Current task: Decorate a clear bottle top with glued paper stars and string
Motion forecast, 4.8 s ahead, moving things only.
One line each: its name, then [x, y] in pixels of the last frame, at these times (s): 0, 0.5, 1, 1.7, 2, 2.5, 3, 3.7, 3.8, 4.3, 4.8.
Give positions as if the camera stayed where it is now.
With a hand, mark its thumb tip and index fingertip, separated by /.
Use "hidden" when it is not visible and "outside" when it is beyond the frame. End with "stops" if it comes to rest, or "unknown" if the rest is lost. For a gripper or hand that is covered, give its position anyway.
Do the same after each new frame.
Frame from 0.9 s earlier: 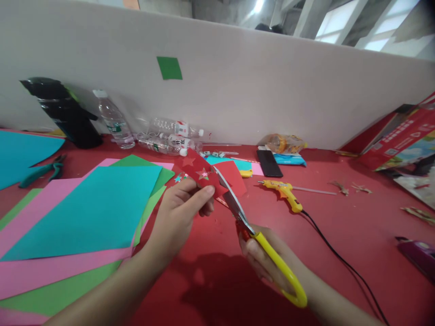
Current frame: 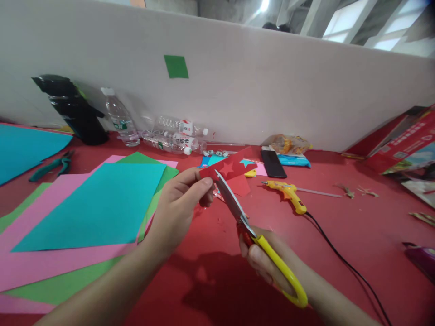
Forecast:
red paper strip with star cutouts: [230, 168] [233, 173] [232, 172] [230, 171] [230, 171] [225, 163] [218, 165] [218, 164] [219, 164] [231, 170] [229, 177]
left hand: [211, 179]/[210, 195] [213, 184]/[213, 200] [214, 183]/[213, 197] [213, 182]/[212, 198] [213, 183]/[213, 200] [214, 182]/[212, 192] [215, 186]/[213, 202] [217, 185]/[213, 201] [216, 186]/[211, 201] [206, 177]/[208, 188] [205, 175]/[207, 183]

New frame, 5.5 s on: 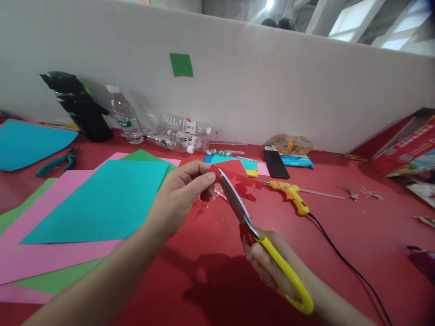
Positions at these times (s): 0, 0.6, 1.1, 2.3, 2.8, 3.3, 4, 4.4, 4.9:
red paper strip with star cutouts: [235, 183] [234, 186] [229, 189] [237, 182] [237, 181] [241, 175] [235, 186] [227, 191] [218, 186]
left hand: [214, 175]/[215, 183] [216, 177]/[212, 187] [214, 178]/[209, 186] [215, 177]/[217, 188] [216, 178]/[216, 187] [218, 180]/[216, 194] [212, 176]/[212, 186] [213, 175]/[214, 186] [213, 175]/[214, 182]

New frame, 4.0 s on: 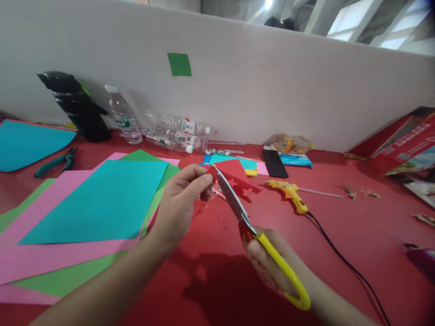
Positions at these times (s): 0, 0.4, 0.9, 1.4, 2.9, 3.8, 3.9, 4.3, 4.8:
red paper strip with star cutouts: [234, 186] [225, 190] [216, 186] [214, 183] [213, 183] [214, 187] [214, 187] [215, 188] [215, 190]

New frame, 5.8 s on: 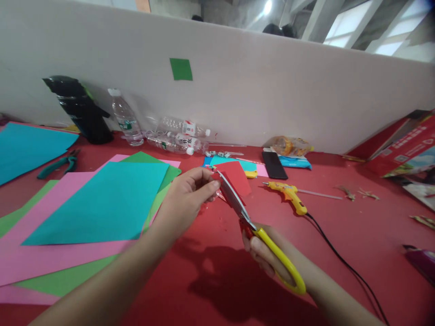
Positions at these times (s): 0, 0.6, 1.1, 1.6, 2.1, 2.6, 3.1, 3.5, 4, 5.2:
red paper strip with star cutouts: [218, 178] [218, 180] [218, 178] [217, 178] [213, 164] [208, 163] [202, 164] [201, 163] [201, 163] [216, 192]
right hand: [248, 238]/[255, 250] [245, 236]/[255, 256] [245, 236]/[258, 251] [248, 236]/[260, 250] [244, 240]/[255, 252] [248, 243]/[256, 257] [247, 239]/[257, 255] [247, 239]/[258, 253] [246, 238]/[258, 254] [249, 245]/[255, 261]

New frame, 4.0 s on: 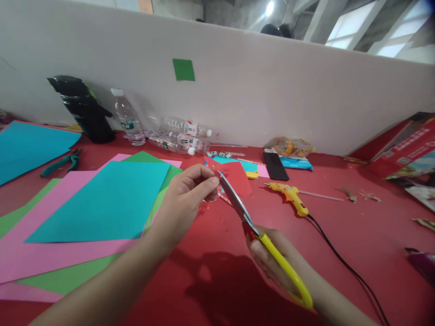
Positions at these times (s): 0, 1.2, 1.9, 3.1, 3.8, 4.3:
scissors with yellow and red handles: [254, 229] [251, 231] [252, 233] [276, 197] [252, 200] [253, 202]
red paper strip with star cutouts: [203, 163] [218, 192] [221, 199] hidden [198, 213] [198, 213]
yellow hot glue gun: [290, 194] [290, 194] [290, 194] [290, 194] [290, 194] [284, 188]
small red paper star: hidden hidden [223, 181] hidden hidden [228, 241]
left hand: [216, 178]/[217, 185] [220, 180]/[220, 185] [223, 181]/[221, 188] [198, 213]/[192, 221] [222, 232]/[219, 239] [228, 237]/[222, 242]
right hand: [248, 239]/[259, 254] [250, 245]/[256, 261] [246, 244]/[256, 265] [257, 200]/[264, 212] [260, 209]/[258, 198] [286, 195]/[287, 191]

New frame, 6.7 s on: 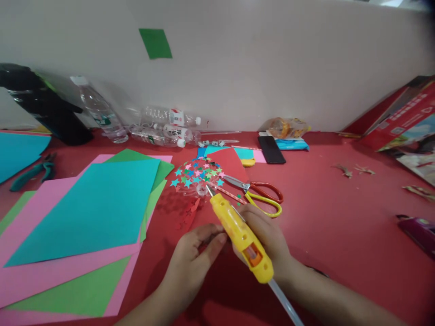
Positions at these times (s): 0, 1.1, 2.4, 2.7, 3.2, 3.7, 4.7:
yellow hot glue gun: [242, 237] [245, 237] [287, 206] [277, 224] [270, 226] stops
small red paper star: [227, 235] [227, 233] [211, 196] [212, 210] [217, 212] stops
left hand: [227, 235]/[227, 245] [227, 231]/[226, 250] [209, 198]/[212, 208] [208, 209]/[210, 219] [211, 213]/[213, 224] stops
right hand: [232, 237]/[237, 241] [234, 235]/[237, 237] [265, 218]/[260, 218] [263, 232]/[256, 238] [257, 234]/[247, 234] [256, 234]/[243, 228] [254, 234]/[255, 241]

